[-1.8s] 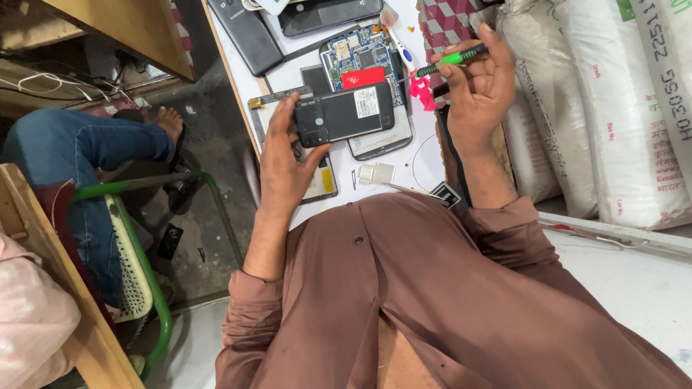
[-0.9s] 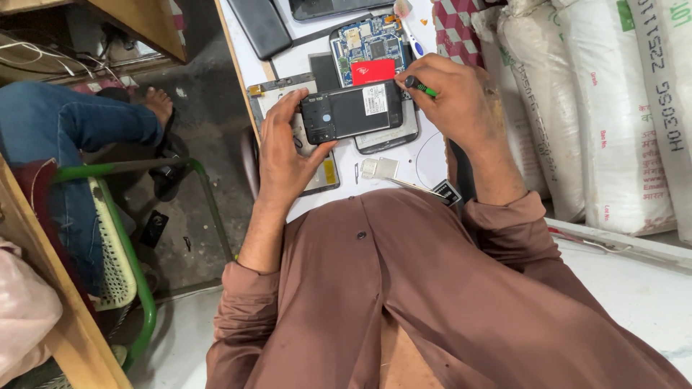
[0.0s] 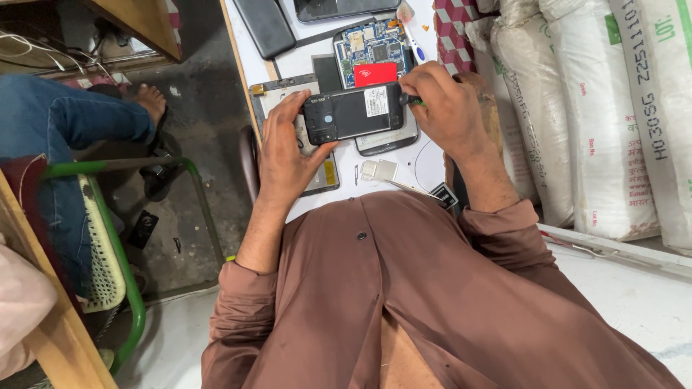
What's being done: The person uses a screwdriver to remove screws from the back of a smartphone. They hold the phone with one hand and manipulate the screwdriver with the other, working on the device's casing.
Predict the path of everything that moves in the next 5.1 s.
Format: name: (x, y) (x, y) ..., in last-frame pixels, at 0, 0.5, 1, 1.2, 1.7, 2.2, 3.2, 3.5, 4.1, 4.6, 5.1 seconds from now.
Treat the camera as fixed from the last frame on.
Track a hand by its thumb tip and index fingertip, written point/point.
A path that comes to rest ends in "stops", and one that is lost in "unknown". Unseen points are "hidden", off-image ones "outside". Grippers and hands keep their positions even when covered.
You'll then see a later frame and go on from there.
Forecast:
green and black screwdriver: (412, 99) (409, 45) (393, 48) (396, 49) (472, 62) (443, 108) (425, 99) (423, 89) (417, 89) (415, 94) (425, 84)
right hand: (407, 94)/(405, 82) (390, 44)/(390, 36) (378, 50)/(379, 39) (377, 49)/(375, 39) (481, 50)/(462, 34) (439, 113)/(445, 98) (414, 100)/(417, 83) (411, 99)/(424, 63) (409, 96)/(412, 70) (401, 100)/(418, 64) (418, 88)/(439, 47)

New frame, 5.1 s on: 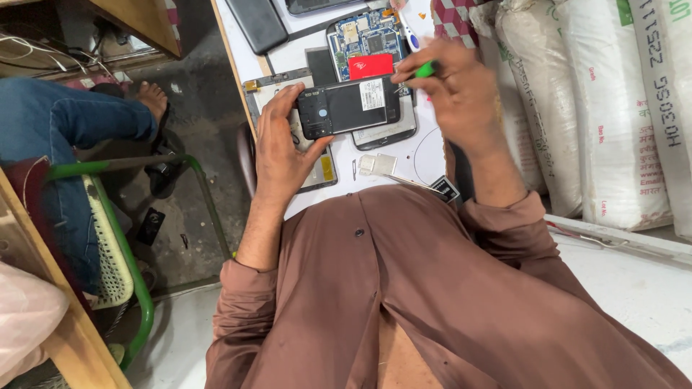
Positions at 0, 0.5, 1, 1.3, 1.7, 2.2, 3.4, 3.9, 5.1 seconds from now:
green and black screwdriver: (423, 72) (452, 74) (444, 85) (437, 89) (431, 96) (419, 96) (483, 52) (424, 101) (424, 96)
right hand: (416, 76)/(436, 32) (440, 84)/(444, 67) (443, 89)/(488, 54) (436, 93)/(468, 66) (420, 102)/(452, 80) (409, 105)/(427, 81) (487, 60)/(512, 17) (404, 101)/(412, 88) (401, 94)/(407, 82)

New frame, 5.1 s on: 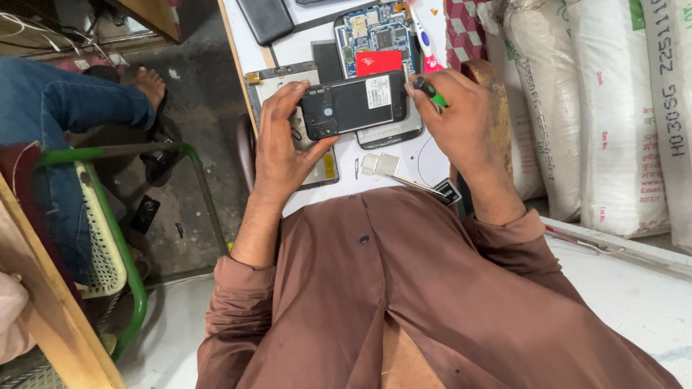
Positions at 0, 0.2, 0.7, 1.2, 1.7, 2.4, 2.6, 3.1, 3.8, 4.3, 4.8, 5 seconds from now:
black smartphone with white label: (354, 105) (355, 105) (357, 108) (357, 110) (361, 113) (362, 112) (353, 115) (340, 117) stops
green and black screwdriver: (434, 95) (426, 102) (428, 99) (430, 101) (436, 102) (441, 105) (441, 110) (432, 129) (408, 133) (397, 140) stops
left hand: (339, 140)/(303, 86) (339, 140)/(306, 90) (338, 143)/(312, 99) (337, 141)/(311, 94) (341, 145)/(317, 86) (343, 152)/(319, 91) (343, 156)/(311, 95) (341, 148)/(288, 90) (351, 146)/(301, 90) stops
right hand: (410, 92)/(416, 80) (396, 103)/(411, 81) (392, 104)/(411, 79) (393, 108)/(412, 91) (404, 103)/(412, 100) (419, 107)/(411, 83) (417, 116)/(413, 79) (403, 136)/(397, 103) (404, 138)/(385, 108) (398, 141)/(377, 119) (391, 143)/(381, 121) (389, 146)/(382, 121)

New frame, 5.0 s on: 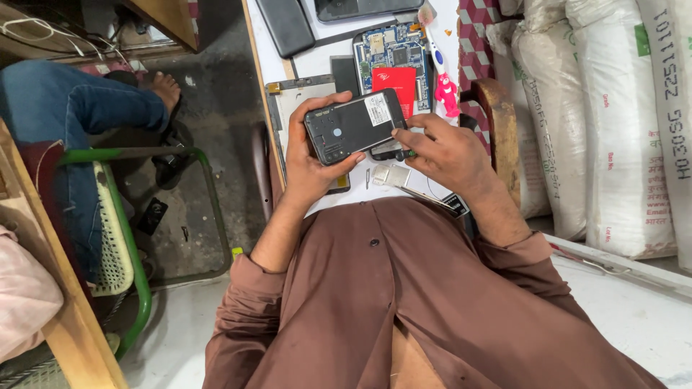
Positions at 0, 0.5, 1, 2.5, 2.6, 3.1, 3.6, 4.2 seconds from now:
green and black screwdriver: (408, 155) (408, 158) (425, 146) (424, 142) (422, 142) (415, 147) (411, 149) (437, 146)
left hand: (366, 156)/(327, 100) (363, 152)/(321, 95) (363, 152)/(320, 93) (367, 157)/(326, 96) (368, 159)/(329, 98) (371, 163)/(333, 102) (371, 161)/(332, 100) (359, 149)/(314, 86)
right hand: (402, 157)/(397, 132) (400, 155)/(399, 129) (405, 142)/(409, 121) (402, 144)/(405, 111) (403, 144)/(406, 111) (403, 147)/(412, 112) (403, 152)/(412, 119) (411, 142)/(412, 119)

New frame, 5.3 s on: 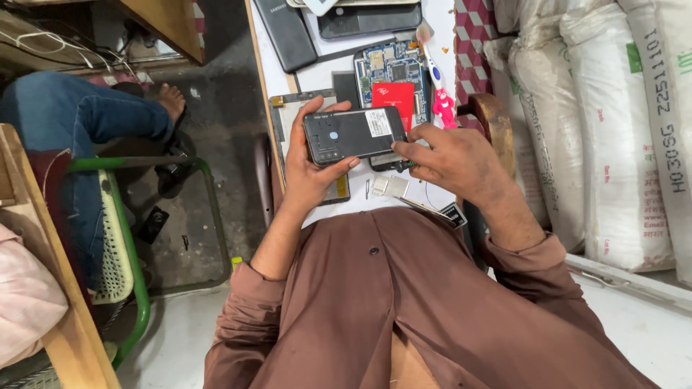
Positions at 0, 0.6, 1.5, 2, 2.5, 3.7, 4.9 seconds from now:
black smartphone with white label: (355, 135) (352, 133) (359, 141) (378, 193) (397, 193) (382, 188) (383, 187)
green and black screwdriver: (408, 164) (403, 166) (445, 150) (463, 164) (447, 128) (404, 176) (403, 178)
left hand: (361, 161)/(321, 98) (359, 160)/(319, 98) (356, 171)/(322, 116) (349, 188)/(365, 158) (370, 199)/(382, 133) (375, 189)/(373, 123) (376, 186)/(374, 126)
right hand: (410, 173)/(397, 148) (407, 172)/(394, 143) (420, 151)/(419, 133) (430, 161)/(421, 149) (410, 129)/(404, 127) (373, 161)/(369, 141) (372, 161)/(366, 136)

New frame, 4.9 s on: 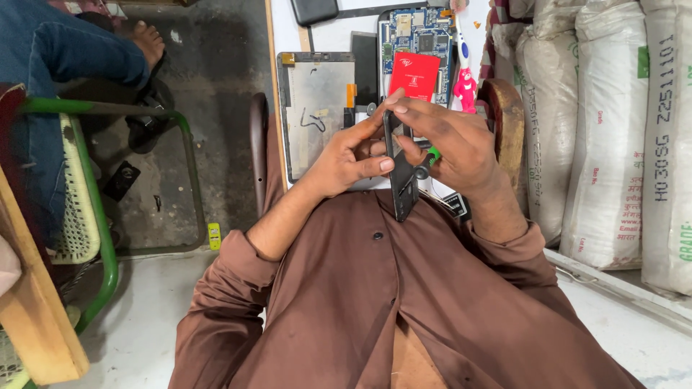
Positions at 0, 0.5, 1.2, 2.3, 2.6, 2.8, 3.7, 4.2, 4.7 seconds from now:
black smartphone with white label: (401, 165) (403, 165) (403, 165) (403, 164) (403, 164) (403, 164) (402, 134) (408, 131) (410, 130)
green and black screwdriver: (430, 159) (435, 154) (432, 159) (422, 159) (421, 158) (420, 158) (468, 149) (496, 125) (481, 74)
left hand: (391, 164)/(394, 97) (393, 163)/(395, 95) (390, 161)/(393, 100) (393, 160)/(393, 95) (393, 159)/(393, 95) (393, 159)/(393, 96) (398, 173)/(383, 83) (396, 192)/(376, 100) (375, 144)/(420, 104)
right hand: (396, 136)/(399, 106) (401, 131)/(402, 108) (400, 134)/(399, 108) (399, 131)/(407, 96) (400, 131)/(409, 94) (401, 131)/(409, 95) (435, 144)/(447, 108) (462, 113)/(460, 85) (439, 63)/(422, 57)

